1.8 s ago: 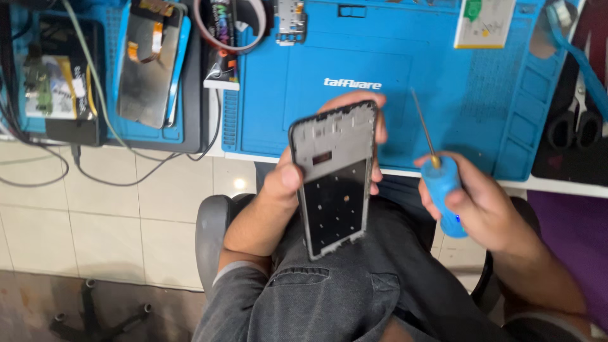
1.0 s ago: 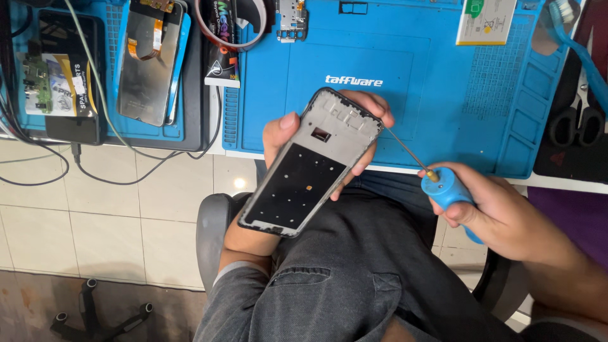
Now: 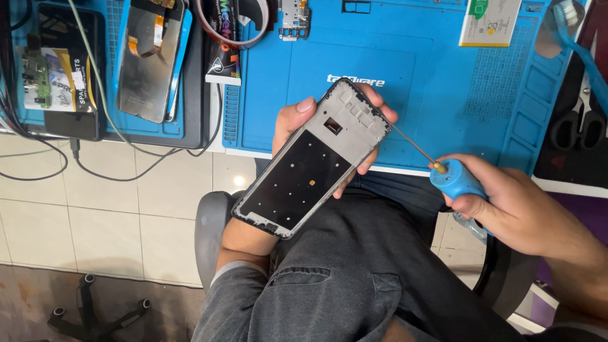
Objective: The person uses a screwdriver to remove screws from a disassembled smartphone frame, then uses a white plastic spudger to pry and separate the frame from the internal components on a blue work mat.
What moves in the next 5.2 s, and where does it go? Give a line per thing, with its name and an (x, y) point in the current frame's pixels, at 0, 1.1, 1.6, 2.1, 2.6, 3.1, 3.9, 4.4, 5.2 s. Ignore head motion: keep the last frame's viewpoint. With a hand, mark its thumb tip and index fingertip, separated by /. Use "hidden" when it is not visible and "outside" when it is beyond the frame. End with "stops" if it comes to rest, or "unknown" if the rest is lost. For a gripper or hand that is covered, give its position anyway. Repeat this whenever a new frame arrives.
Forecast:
smartphone frame: (313, 159) (326, 162) (316, 163) (361, 169) (246, 93) (230, 81) (269, 68) (282, 73) (304, 81)
blue electric screwdriver: (460, 186) (450, 171) (469, 150) (460, 133) (420, 187) (413, 205) (425, 195) (421, 190) (418, 184)
left hand: (303, 97)/(375, 103) (322, 104)/(389, 106) (329, 101)/(397, 115) (343, 139)/(408, 137) (254, 126)/(301, 66) (202, 125)/(295, 66) (211, 103)/(335, 65) (223, 106)/(343, 64) (242, 118)/(361, 77)
right hand: (443, 199)/(436, 165) (437, 182)/(426, 158) (453, 151)/(445, 131) (431, 149)/(439, 97) (432, 184)/(396, 139) (418, 208)/(384, 177) (427, 200)/(399, 167) (422, 192)/(392, 161) (418, 187)/(392, 150)

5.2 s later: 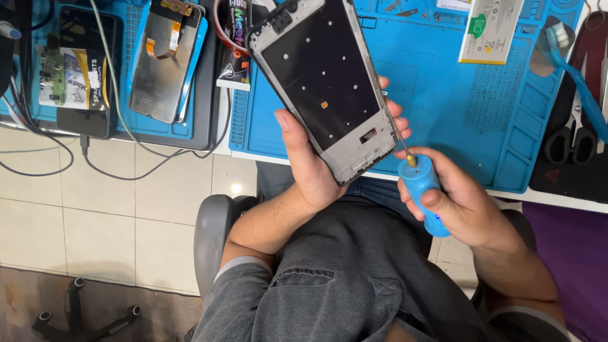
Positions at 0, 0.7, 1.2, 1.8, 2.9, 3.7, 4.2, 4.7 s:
smartphone frame: (325, 87) (334, 107) (343, 114) (354, 131) (326, 152) (317, 156) (337, 133) (331, 131)
blue electric screwdriver: (424, 190) (456, 166) (432, 192) (434, 188) (467, 196) (465, 132) hidden hidden
left hand: (266, 118)/(376, 87) (287, 143)/(391, 110) (283, 111)/(371, 81) (307, 128)/(379, 98) (293, 106)/(402, 98) (293, 105)/(376, 102) (333, 168)/(292, 106) (333, 160)/(310, 101)
right hand: (425, 192)/(399, 158) (469, 165)/(436, 125) (435, 197)/(405, 163) (438, 194)/(409, 157) (453, 209)/(437, 166) (459, 146)/(441, 102) unknown

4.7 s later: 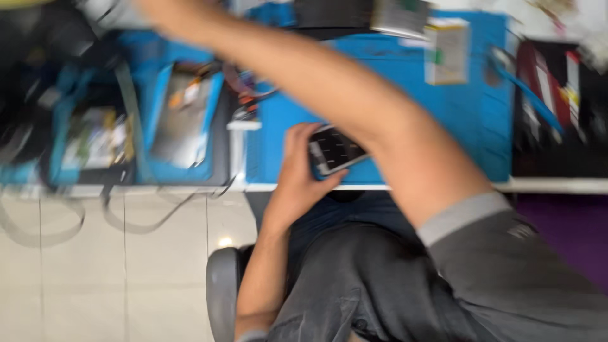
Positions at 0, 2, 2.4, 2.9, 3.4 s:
smartphone frame: (340, 148) (364, 113) (358, 97) (343, 80) (359, 91)
left hand: (344, 174)/(321, 125) (331, 132)/(349, 74) (326, 114)/(342, 54) (321, 97)/(329, 30) (326, 115)/(342, 56)

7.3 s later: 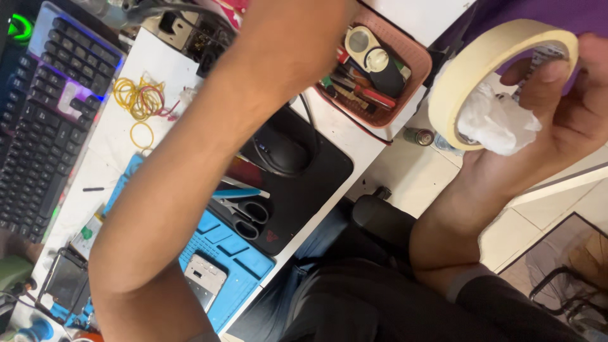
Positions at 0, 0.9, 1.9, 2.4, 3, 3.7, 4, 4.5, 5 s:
smartphone frame: (201, 283) (201, 283) (201, 283) (201, 283) (201, 283) (230, 282) (214, 295) (224, 283) (225, 280)
masking tape roll with crumpled tissue: (500, 85) (495, 87) (451, 98) (371, 78) hidden hidden hidden hidden hidden
curved silver tweezers: hidden hidden hidden hidden hidden (212, 303) (229, 315) (238, 331) (238, 334)
left hand: (321, 33)/(331, 25) (339, 70)/(346, 50) (338, 76)/(343, 69) (335, 60)/(335, 55) (218, 296)/(212, 278) (246, 323)/(173, 329) (242, 335)/outside (236, 341)/(227, 338) (239, 340)/(230, 334)
right hand: (549, 70)/(555, 53) (548, 66)/(557, 53) (499, 77)/(509, 63) (377, 73)/(380, 49) (359, 68)/(352, 44) (199, 308)/(205, 292) (228, 319)/(224, 313) (248, 335)/(235, 338) (247, 336)/(233, 339)

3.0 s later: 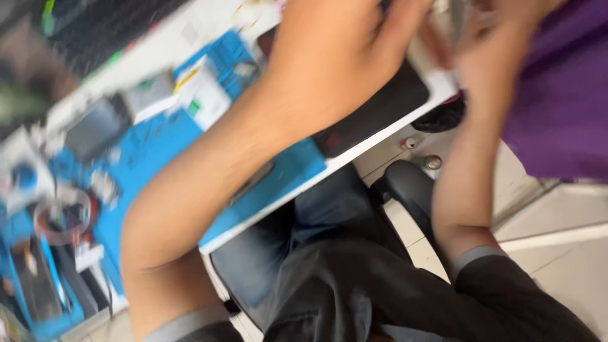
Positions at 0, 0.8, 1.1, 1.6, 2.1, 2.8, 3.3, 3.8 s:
smartphone frame: (251, 182) (228, 163) (202, 168) (215, 161) (217, 158) (209, 162) (210, 167) (213, 162)
curved silver tweezers: hidden (281, 111) (259, 155) (244, 186) (240, 189) (236, 191) (244, 196) (241, 192)
left hand: (419, 8)/(409, 3) (244, 191)/(185, 147) (230, 203)/(173, 178) (216, 210)/(215, 198) (216, 213)/(217, 198) (208, 217)/(210, 201) (213, 217)/(214, 203) (216, 216)/(216, 202)
right hand: (486, 12)/outside (256, 118)/(261, 114) (243, 168)/(244, 159) (241, 202)/(231, 195) (238, 204)/(225, 198) (235, 204)/(222, 205) (244, 213)/(233, 209) (239, 205)/(228, 204)

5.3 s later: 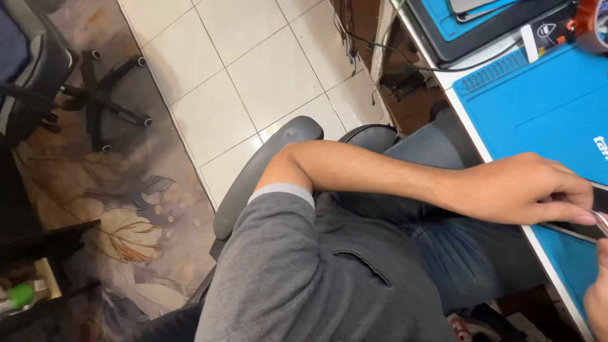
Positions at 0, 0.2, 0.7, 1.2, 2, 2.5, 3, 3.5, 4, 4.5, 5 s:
smartphone frame: (589, 215) (573, 207) outside outside outside outside outside outside outside outside outside
curved silver tweezers: (600, 221) outside outside outside outside (606, 323) outside outside outside outside outside
left hand: (592, 236)/(581, 228) (568, 197)/(564, 195) (565, 186)/outside (563, 217)/(602, 228) (558, 222)/(591, 229) (562, 216)/(598, 229) (563, 216)/(599, 230) (562, 211)/(598, 230) (565, 214)/(598, 229) (566, 239)/(592, 249) (588, 234)/(597, 229)
right hand: (599, 248)/(587, 237) (584, 223)/(588, 219) outside (600, 288)/outside (573, 293)/(579, 281) (574, 305)/(580, 296) (580, 297)/(592, 296) (576, 285)/(588, 290) (582, 281)/(595, 289) outside outside

